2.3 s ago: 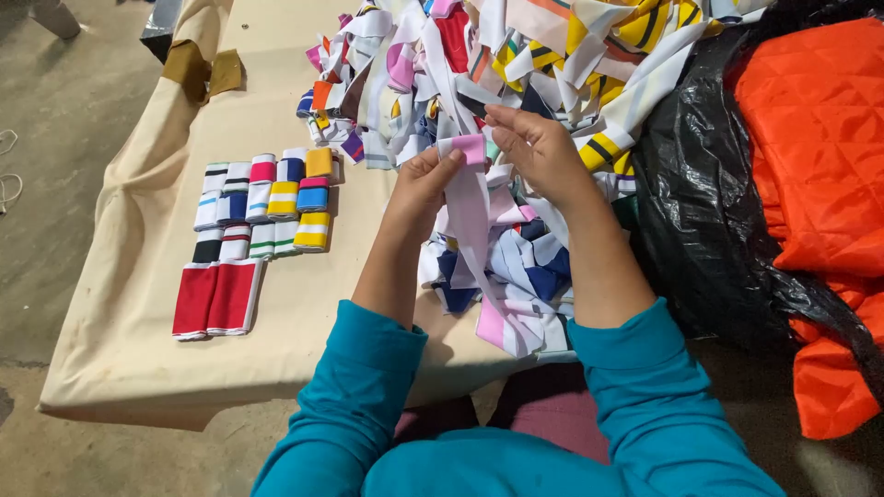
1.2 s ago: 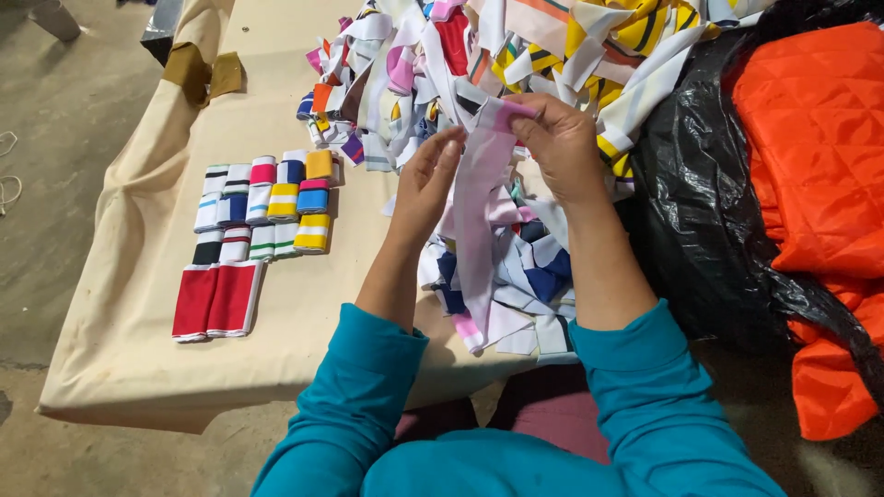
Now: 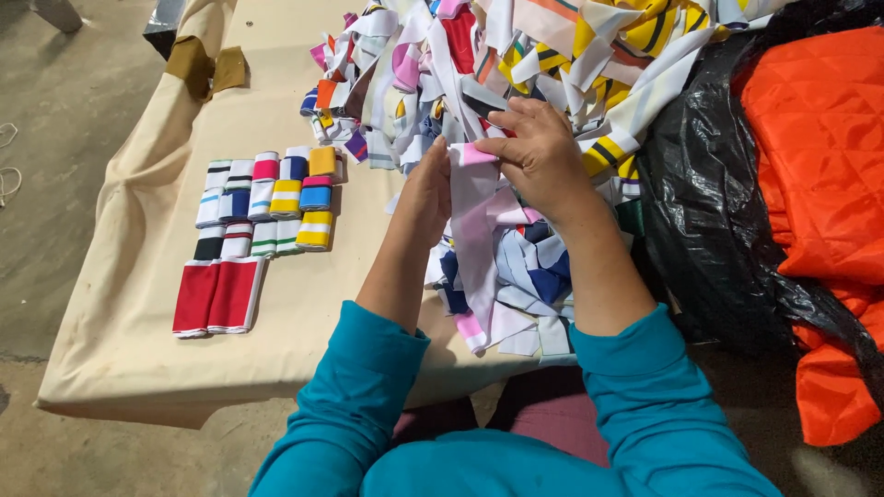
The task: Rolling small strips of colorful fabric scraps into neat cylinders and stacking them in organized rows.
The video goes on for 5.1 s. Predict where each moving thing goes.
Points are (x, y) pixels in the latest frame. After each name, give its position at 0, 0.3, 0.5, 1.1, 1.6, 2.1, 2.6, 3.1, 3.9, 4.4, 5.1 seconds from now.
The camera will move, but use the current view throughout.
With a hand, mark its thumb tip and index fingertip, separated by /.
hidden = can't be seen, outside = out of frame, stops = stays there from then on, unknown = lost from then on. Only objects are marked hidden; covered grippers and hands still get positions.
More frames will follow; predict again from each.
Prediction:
pink and white fabric strip: (472, 193) (471, 191) (472, 188) (480, 180) (475, 191) (476, 191) (478, 180) (479, 179) (469, 193) (472, 186) (482, 177)
left hand: (445, 133)/(484, 144) (471, 155)/(481, 155) (472, 153)/(481, 144) (470, 161)/(480, 170) (458, 161)/(470, 166) (469, 157)/(478, 157) (485, 158)/(490, 145) (469, 164)/(475, 175) (460, 156)/(471, 163) (475, 153)/(480, 127) (495, 176)/(503, 177)
right hand: (486, 155)/(475, 144) (499, 142)/(475, 130) (500, 132)/(486, 122) (486, 147)/(484, 139) (486, 162)/(476, 151) (506, 139)/(481, 119) (487, 147)/(484, 135) (483, 146)/(489, 140) (492, 156)/(471, 149) (480, 151)/(473, 157) (487, 133)/(492, 142)

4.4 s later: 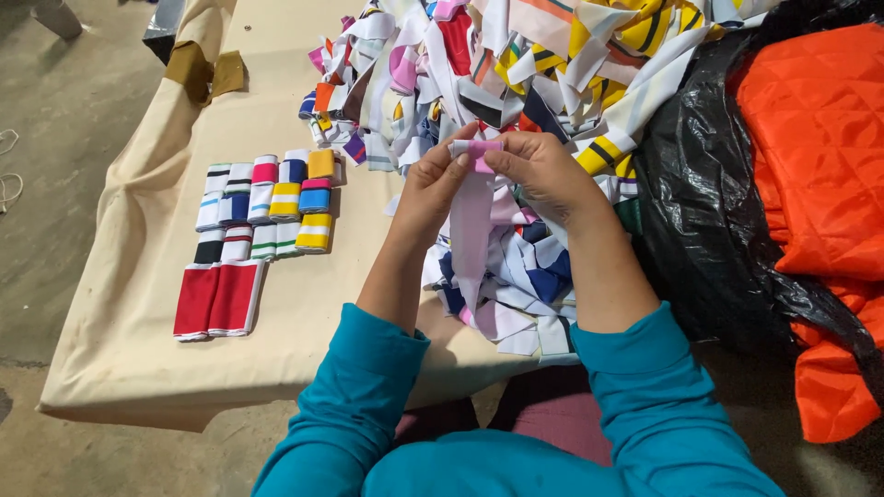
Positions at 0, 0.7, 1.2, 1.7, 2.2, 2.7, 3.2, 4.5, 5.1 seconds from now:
pink and white fabric strip: (471, 186) (481, 177) (471, 184) (463, 192) (472, 183) (495, 168) (486, 177) (476, 186) (485, 175)
left hand: (473, 153)/(479, 128) (494, 176)/(502, 177) (467, 157)/(477, 180) (437, 144)/(469, 157) (472, 154)/(479, 125) (495, 198)/(504, 189) (487, 166)/(482, 132) (464, 158)/(476, 148) (482, 171)/(490, 172)
right hand: (478, 151)/(472, 157) (485, 133)/(491, 142) (473, 143)/(480, 140) (478, 167)/(462, 157) (484, 140)/(473, 149) (504, 119)/(499, 113) (500, 130)/(499, 120) (498, 135)/(477, 118) (482, 140)/(489, 142)

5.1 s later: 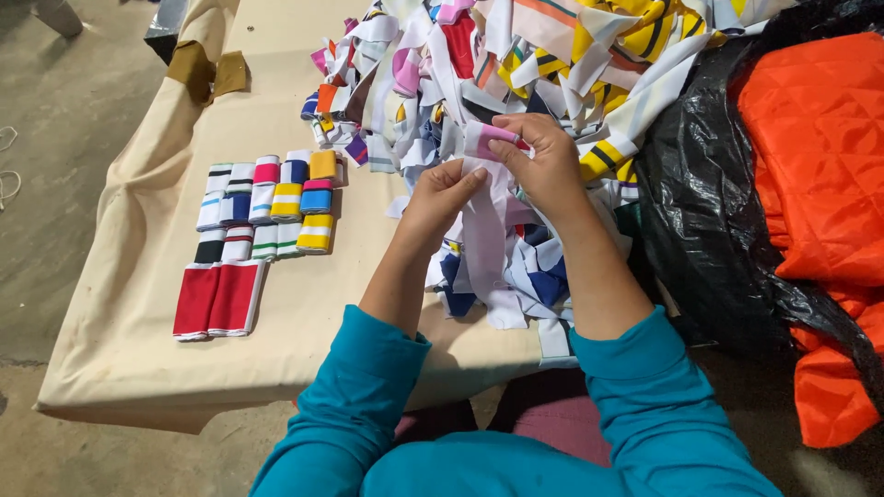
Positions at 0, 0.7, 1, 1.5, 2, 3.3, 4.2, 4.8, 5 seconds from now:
pink and white fabric strip: (488, 177) (476, 194) (480, 189) (489, 178) (480, 182) (482, 175) (473, 173) (489, 166) (485, 169)
left hand: (484, 173)/(492, 174) (460, 156)/(477, 162) (475, 164)/(485, 150) (491, 174)/(499, 170) (461, 157)/(479, 169) (476, 168)/(487, 176) (481, 164)/(487, 158) (480, 173)/(490, 175) (465, 165)/(480, 172)
right hand: (485, 142)/(492, 144) (486, 160)/(468, 144) (503, 138)/(486, 130) (493, 141)/(492, 131) (480, 151)/(485, 138) (485, 146)/(488, 132) (503, 139)/(488, 130) (486, 158)/(488, 137) (489, 163)/(484, 143)

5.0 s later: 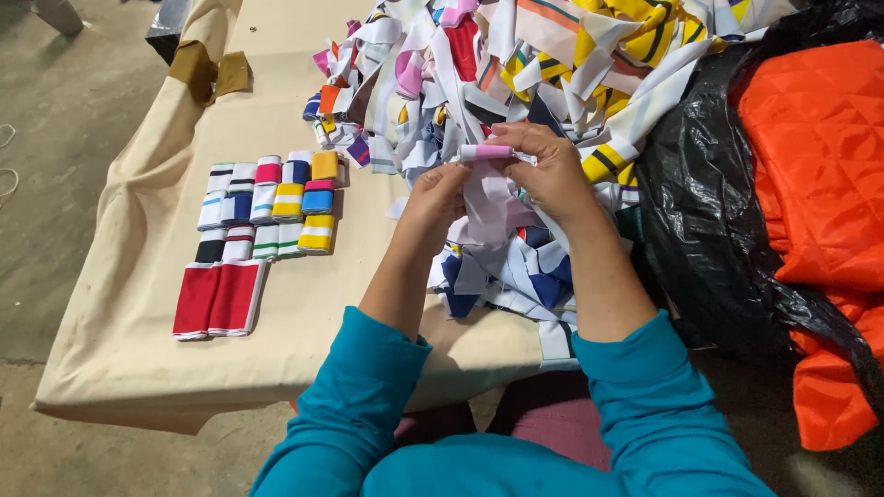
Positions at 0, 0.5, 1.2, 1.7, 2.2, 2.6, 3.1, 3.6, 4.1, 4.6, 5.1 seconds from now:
pink and white fabric strip: (486, 171) (483, 172) (493, 157) (479, 163) (483, 161) (508, 144) (516, 131) (496, 150) (482, 158) (473, 159) (471, 146)
left hand: (466, 168)/(481, 175) (472, 162)/(483, 162) (485, 175)/(492, 171) (453, 148)/(478, 157) (482, 168)/(488, 161) (495, 186)/(501, 189) (469, 164)/(463, 145) (488, 172)/(501, 165) (469, 166)/(485, 157) (434, 143)/(473, 141) (462, 158)/(450, 116)
right hand: (491, 166)/(486, 145) (502, 149)/(483, 131) (494, 159)/(492, 139) (495, 165)/(482, 147) (484, 157)/(476, 157) (512, 130)/(511, 130) (525, 120)/(522, 115) (497, 142)/(496, 130) (488, 161)/(486, 140) (494, 162)/(474, 148) (506, 135)/(478, 147)

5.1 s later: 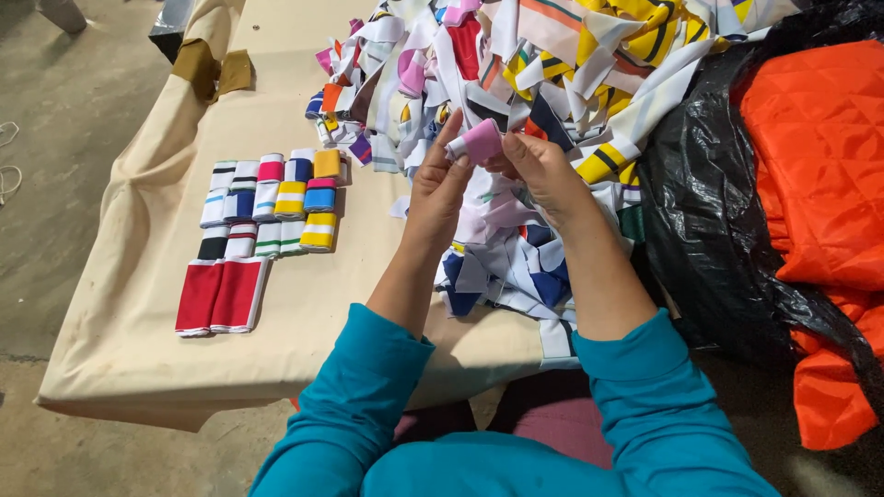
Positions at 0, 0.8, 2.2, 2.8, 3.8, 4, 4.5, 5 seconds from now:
pink and white fabric strip: (475, 144) (484, 151) (293, 208) (312, 222) (319, 223) stops
long white fabric strip: (452, 75) (452, 75) (452, 75) (452, 75) (452, 75) (452, 75) (452, 75) (512, 122)
left hand: (466, 156)/(454, 114) (475, 159)/(476, 135) (294, 209)/(267, 186) (309, 224)/(278, 195) (304, 216)/(309, 211) (318, 200)/(321, 191) (457, 138)/(467, 126) (483, 156)/(483, 123)
right hand: (511, 133)/(482, 145) (489, 149)/(491, 146) (479, 175)/(475, 163) (481, 175)/(475, 163) (490, 160)/(486, 156) (522, 126)/(520, 120) (500, 183)/(493, 172) (535, 104)/(521, 117)

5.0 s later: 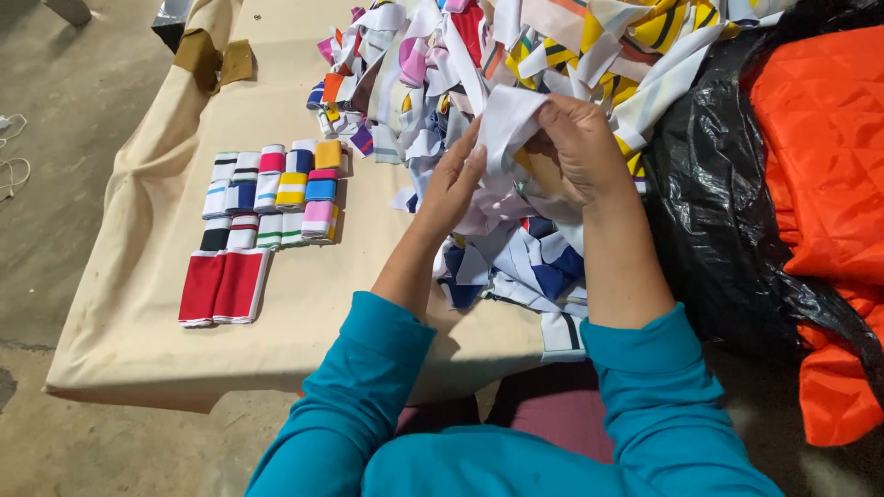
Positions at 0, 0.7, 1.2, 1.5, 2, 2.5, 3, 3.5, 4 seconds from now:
long white fabric strip: (506, 117) (727, 109) (495, 290) (606, 318) (529, 122) (485, 152) (471, 163) (491, 175) (502, 178)
left hand: (480, 151)/(481, 117) (507, 166)/(460, 104) (472, 140)/(491, 124) (487, 261)/(530, 236) (533, 158)/(538, 171) (454, 125)/(458, 93) (462, 134)/(464, 122) (466, 137)/(483, 143) (459, 126)/(506, 143)
right hand: (532, 98)/(518, 112) (779, 145)/(793, 134) outside/(616, 469) (714, 217)/(692, 209) (528, 83)/(520, 113) (489, 150)/(499, 167) (481, 188)/(483, 189) (489, 136)/(487, 146) (489, 153)/(495, 136)

